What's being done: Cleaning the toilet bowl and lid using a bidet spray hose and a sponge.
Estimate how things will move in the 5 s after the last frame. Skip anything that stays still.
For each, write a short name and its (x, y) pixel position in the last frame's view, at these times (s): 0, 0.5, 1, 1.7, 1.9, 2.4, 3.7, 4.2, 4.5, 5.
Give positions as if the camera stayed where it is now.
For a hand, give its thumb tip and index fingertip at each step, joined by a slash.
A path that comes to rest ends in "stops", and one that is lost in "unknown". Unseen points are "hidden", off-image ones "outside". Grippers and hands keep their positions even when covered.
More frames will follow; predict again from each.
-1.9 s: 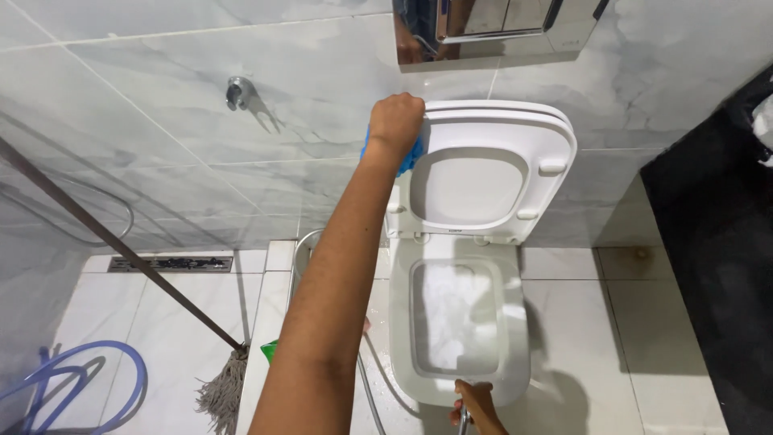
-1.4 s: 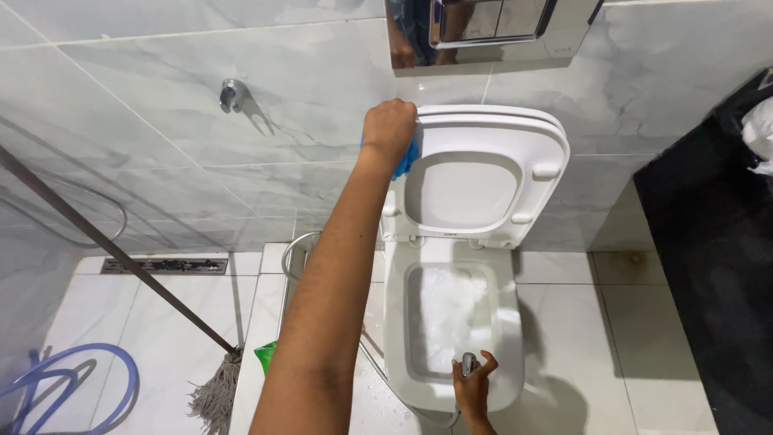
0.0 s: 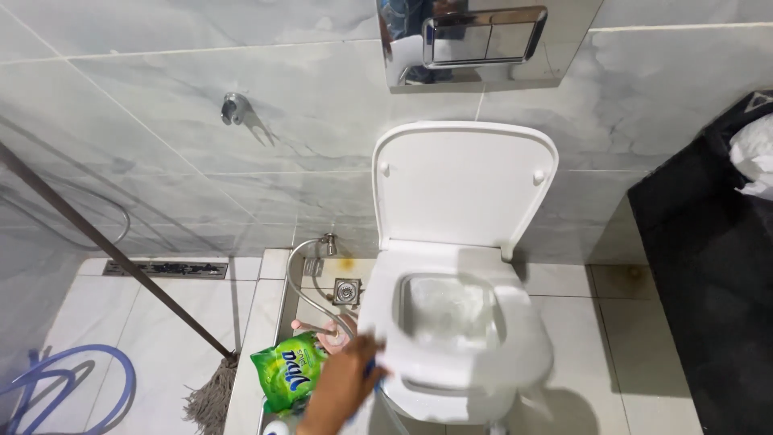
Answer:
chrome bidet sprayer with hose: hidden hidden hidden (419, 331) (398, 332) (476, 345) (502, 339) (396, 375) (396, 361) (431, 331)
blue mesh sponge: (372, 372) (389, 431) (353, 395) (351, 389) stops
white toilet seat: (452, 317) (441, 329) stops
left hand: (385, 365)/(384, 344) (394, 409)/(386, 391) (379, 363)/(373, 332) (379, 357)/(375, 332) (384, 357)/(376, 333) (379, 363)/(378, 334) (384, 395)/(378, 334) (383, 364)/(379, 331) (399, 358)/(375, 336) (384, 382)/(382, 338)

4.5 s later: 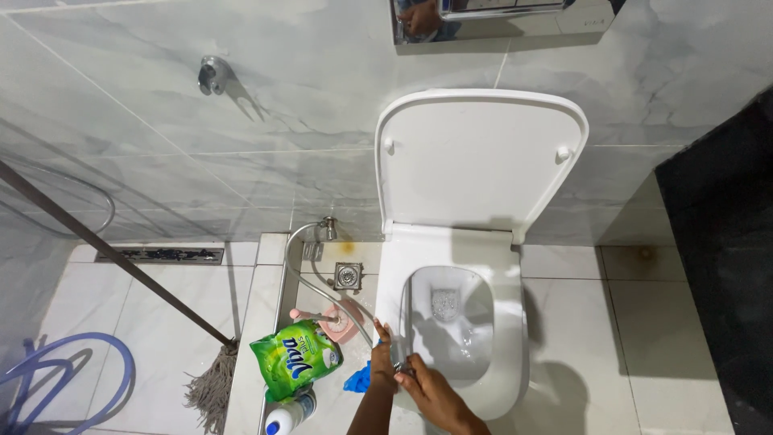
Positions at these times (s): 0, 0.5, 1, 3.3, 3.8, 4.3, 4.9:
chrome bidet sprayer with hose: (401, 359) (438, 326) (430, 335) hidden hidden (534, 368) (438, 367)
blue mesh sponge: (358, 381) (357, 379) (355, 378) (386, 384) (383, 316) (390, 316) (431, 305)
left hand: (402, 349)/(377, 327) (387, 375)/(384, 330) (383, 354)/(382, 325) (380, 341)/(371, 339) (364, 302)/(364, 308) (364, 301)/(349, 301) (414, 295)/(425, 298)
right hand: (398, 378)/(403, 370) (435, 342)/(436, 350) (436, 352)/(438, 351) unknown

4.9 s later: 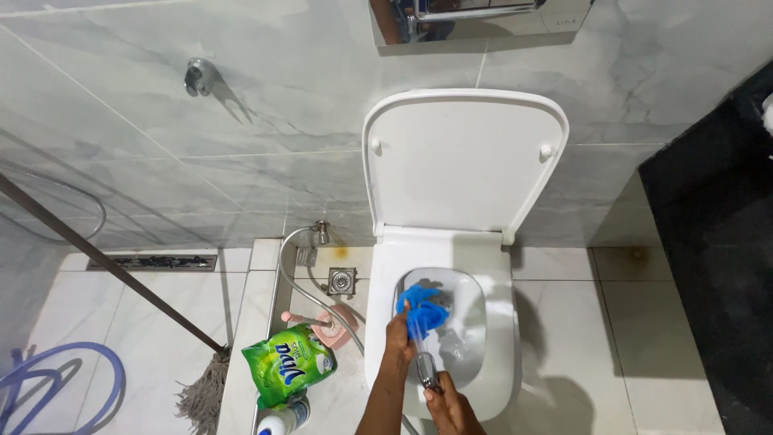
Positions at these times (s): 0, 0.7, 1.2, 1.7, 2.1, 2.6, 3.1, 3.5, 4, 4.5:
chrome bidet sprayer with hose: (428, 372) (441, 362) (443, 360) (440, 360) (448, 358) (451, 354) (445, 352) (433, 360) (481, 362) (455, 372)
left hand: (405, 300)/(416, 303) (406, 284)/(419, 299) (404, 290)/(413, 284) (424, 293)/(425, 287) (419, 287)/(423, 287) (394, 287)/(423, 291) (412, 291)/(422, 286) (430, 299)/(430, 289) (422, 287)/(426, 295) (426, 302)/(422, 291)
right hand: (430, 389)/(429, 387) (443, 382)/(438, 382) (446, 376)/(441, 380) (443, 378)/(437, 380) (447, 376)/(440, 380) (450, 371)/(445, 377) (445, 371)/(439, 374) (432, 378)/(431, 382) (471, 370)/(470, 376) (450, 382)/(454, 378)

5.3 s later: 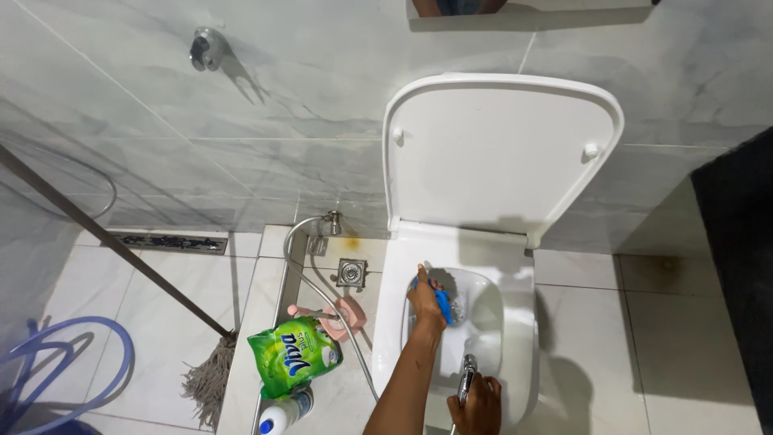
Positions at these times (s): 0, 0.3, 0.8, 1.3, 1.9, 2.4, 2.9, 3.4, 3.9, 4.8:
chrome bidet sprayer with hose: (467, 377) (469, 377) (469, 379) (472, 370) (474, 369) (475, 368) (472, 372) (471, 370) (475, 370) (486, 377)
blue mesh sponge: (438, 301) (434, 298) (435, 293) (422, 291) (429, 283) (428, 286) (363, 338) (252, 391) stops
left hand: (419, 265)/(430, 284) (413, 266)/(425, 282) (423, 266)/(429, 279) (423, 289)/(410, 282) (437, 269)/(429, 256) (421, 255)/(424, 277) (356, 331)/(352, 317) (247, 374)/(235, 394) (312, 357)/(287, 347) (408, 378)/(391, 302)
right hand: (455, 396)/(466, 382) (456, 395)/(468, 381) (455, 396)/(469, 375) (457, 388)/(472, 375) (461, 386)/(472, 375) (462, 386)/(474, 378) (459, 389)/(471, 381) (459, 387)/(470, 381) (461, 386)/(473, 377) (466, 379)/(482, 374)

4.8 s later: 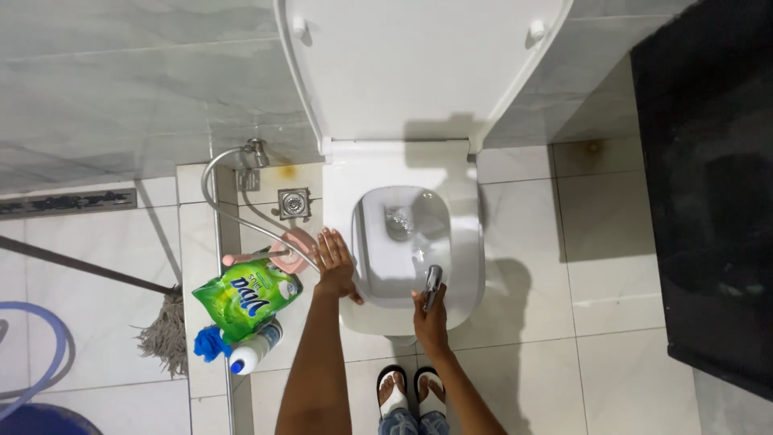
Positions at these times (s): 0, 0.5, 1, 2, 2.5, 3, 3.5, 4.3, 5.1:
chrome bidet sprayer with hose: (432, 285) (422, 269) (424, 258) (402, 260) (364, 199) (341, 232) (368, 239) (413, 285) (424, 278)
left hand: (360, 302)/(331, 234) (361, 303)/(330, 235) (360, 302)/(329, 236) (359, 306)/(329, 237) (349, 292)/(329, 238) (354, 295)/(329, 240) (354, 301)/(331, 240) (363, 307)/(333, 240) (361, 309)/(331, 241)
right hand: (413, 291)/(428, 284) (416, 280)/(415, 286) (415, 273)/(414, 270) (396, 278)/(397, 273) (361, 233)/(366, 208) (350, 269)/(356, 230) (379, 280)/(388, 233) (400, 314)/(406, 292) unknown

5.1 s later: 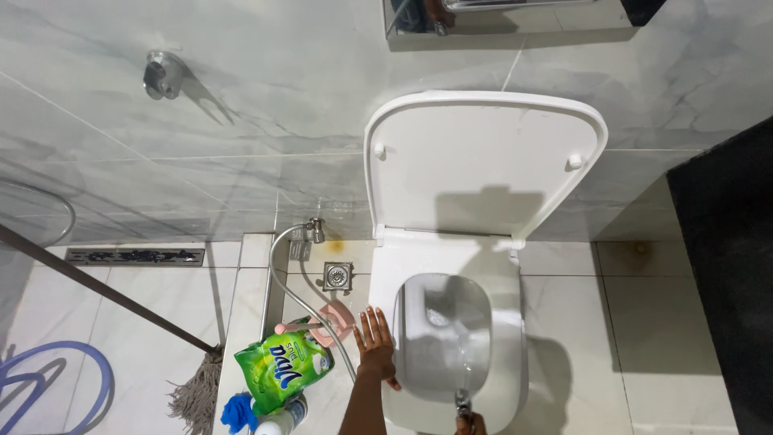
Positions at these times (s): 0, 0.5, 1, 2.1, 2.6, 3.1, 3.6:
chrome bidet sprayer with hose: (466, 363) (472, 359) (451, 398) (488, 406) (499, 360) (445, 358) (448, 343)
left hand: (398, 387)/(375, 312) (400, 384)/(376, 310) (401, 383)/(376, 308) (413, 135)/(411, 82) (426, 126)/(422, 102) (416, 91)/(417, 92) (417, 98)/(425, 96)

